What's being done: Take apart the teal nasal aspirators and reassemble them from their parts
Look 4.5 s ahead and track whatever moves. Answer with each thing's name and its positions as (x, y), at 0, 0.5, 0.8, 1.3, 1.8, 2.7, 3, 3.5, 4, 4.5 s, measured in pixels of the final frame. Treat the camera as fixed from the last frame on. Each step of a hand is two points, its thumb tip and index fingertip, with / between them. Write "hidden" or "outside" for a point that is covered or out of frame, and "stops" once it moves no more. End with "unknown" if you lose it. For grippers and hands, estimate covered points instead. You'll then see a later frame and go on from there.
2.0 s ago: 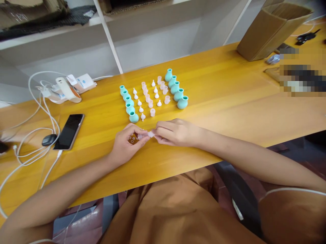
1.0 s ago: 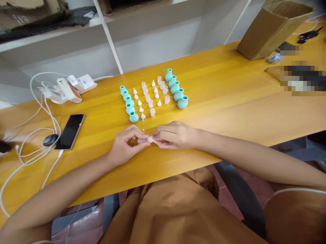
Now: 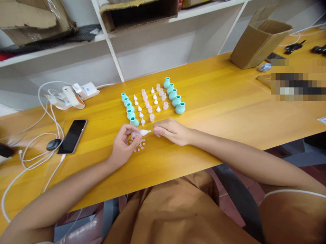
teal aspirator bulb: (180, 108) (180, 108) (180, 108) (180, 108) (172, 122) (158, 143) (158, 140) (158, 135) (160, 136) (160, 140)
white nozzle tip: (145, 132) (148, 136) (147, 136) (142, 137) (141, 140) (141, 141) (140, 140) (139, 141) (141, 141) (142, 144)
clear plastic chamber: (135, 135) (139, 137) (139, 136) (144, 139) (150, 141) (150, 140) (149, 139) (147, 138) (150, 138) (150, 140)
left hand: (142, 136)/(138, 132) (143, 140)/(143, 133) (141, 137)/(146, 129) (144, 140)/(143, 135) (147, 143)/(142, 139) (148, 143)/(148, 138) (147, 142)/(145, 139) (146, 142)/(141, 142) (148, 143)/(142, 142) (149, 146)/(144, 144)
right hand: (153, 130)/(160, 138) (161, 135)/(160, 138) (165, 118)/(175, 123) (180, 114)/(187, 112) (167, 129)/(180, 128) (152, 148)/(160, 139) (155, 145)/(158, 136) (160, 140)/(157, 132) (154, 138)/(161, 131) (154, 140)/(162, 135)

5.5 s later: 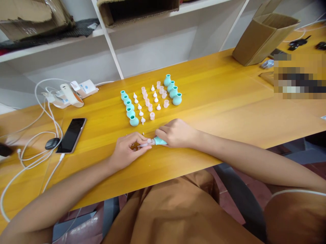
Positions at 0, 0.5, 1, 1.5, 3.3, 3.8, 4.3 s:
teal aspirator bulb: (160, 142) (161, 140) (162, 141) (162, 143) (191, 53) (180, 67) (180, 66)
white nozzle tip: (144, 145) hidden hidden hidden (201, 33) (183, 54) (184, 52)
clear plastic chamber: (152, 142) (152, 142) (152, 143) (153, 145) (197, 42) (183, 59) (183, 58)
left hand: (150, 147)/(143, 148) (151, 146)/(145, 148) (151, 148)/(145, 149) (150, 151)/(146, 153) (139, 135)/(141, 133) (141, 139)/(145, 136) (139, 141)/(144, 138)
right hand: (156, 138)/(163, 136) (158, 136)/(162, 135) (156, 141)/(161, 135) (155, 145)/(160, 138) (184, 58)/(192, 60) (180, 67)/(185, 69) (193, 56)/(199, 52)

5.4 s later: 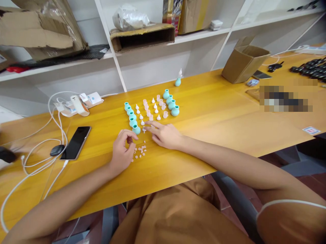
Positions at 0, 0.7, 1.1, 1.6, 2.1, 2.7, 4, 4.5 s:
white nozzle tip: (145, 129) (149, 136) (149, 137) (150, 138) (150, 144) (150, 145) (151, 151) (151, 152)
left hand: (130, 141)/(134, 140) (126, 144)/(128, 147) (143, 149)/(144, 148) (149, 150)/(147, 149) (149, 151)/(144, 150) (150, 151)/(146, 149) (155, 157)/(148, 151) (155, 157)/(150, 152)
right hand: (153, 134)/(143, 128) (152, 137)/(149, 135) (152, 138)/(151, 137) (152, 140)/(153, 137) (152, 145)/(152, 141) (153, 146)/(152, 143) (154, 151)/(153, 150) (155, 151)/(153, 151)

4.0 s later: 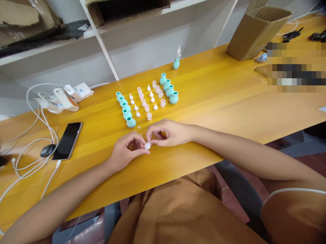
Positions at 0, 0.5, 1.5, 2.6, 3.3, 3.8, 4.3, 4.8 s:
white nozzle tip: (148, 146) (148, 146) (147, 144) (149, 140) (152, 140) (155, 138) stops
left hand: (151, 152)/(145, 146) (152, 152)/(147, 146) (149, 149)/(146, 144) (136, 141)/(138, 141) (131, 135)/(135, 140) (135, 140)/(139, 140) (139, 138)/(142, 134) (140, 138)/(140, 139)
right hand: (151, 145)/(149, 144) (152, 145)/(149, 145) (150, 143)/(149, 141) (151, 141)/(150, 138) (160, 138)/(156, 138) (159, 129)/(159, 129) (155, 119)/(146, 113) (151, 127)/(148, 122)

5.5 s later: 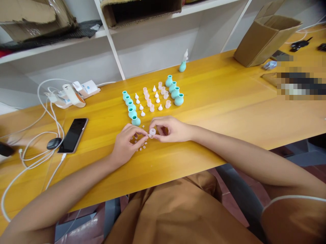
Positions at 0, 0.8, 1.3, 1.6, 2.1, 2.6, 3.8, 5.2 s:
clear plastic chamber: (152, 132) (152, 133) (153, 136) (154, 137) (154, 140) (155, 141) (155, 142) (162, 129)
small clear ring: (148, 136) (149, 137) (150, 141) (151, 141) (152, 144) (152, 145) (152, 146) hidden
left hand: (147, 137)/(147, 136) (150, 139)/(146, 138) (151, 142)/(147, 141) (151, 143)/(149, 142) (152, 145)/(149, 143) (152, 146)/(150, 144) (153, 147)/(150, 146) (145, 137)/(149, 140)
right hand: (153, 139)/(151, 134) (153, 139)/(152, 134) (155, 141)/(152, 138) (156, 142)/(152, 139) (157, 144)/(153, 143) (158, 146)/(154, 144) (157, 148)/(153, 146) (163, 137)/(163, 134)

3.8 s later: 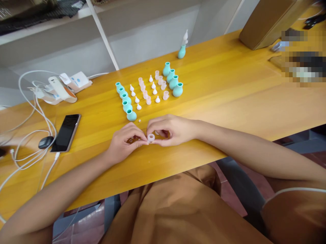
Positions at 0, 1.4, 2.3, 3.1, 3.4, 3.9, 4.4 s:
white nozzle tip: (157, 132) (157, 132) (148, 141) (139, 131) (141, 131) (142, 133) (143, 135)
clear plastic chamber: (151, 138) (159, 124) (153, 134) (148, 126) (151, 120) (151, 129) (151, 133)
left hand: (150, 143)/(146, 141) (141, 133)/(145, 136) (149, 146)/(141, 131) (142, 134)/(138, 129) (144, 134)/(139, 131) (147, 136)/(141, 133) (148, 140)/(140, 138)
right hand: (154, 144)/(150, 142) (160, 131)/(160, 128) (158, 141)/(150, 140) (149, 133)/(148, 127) (150, 127)/(149, 119) (149, 136)/(148, 130) (153, 139)/(150, 137)

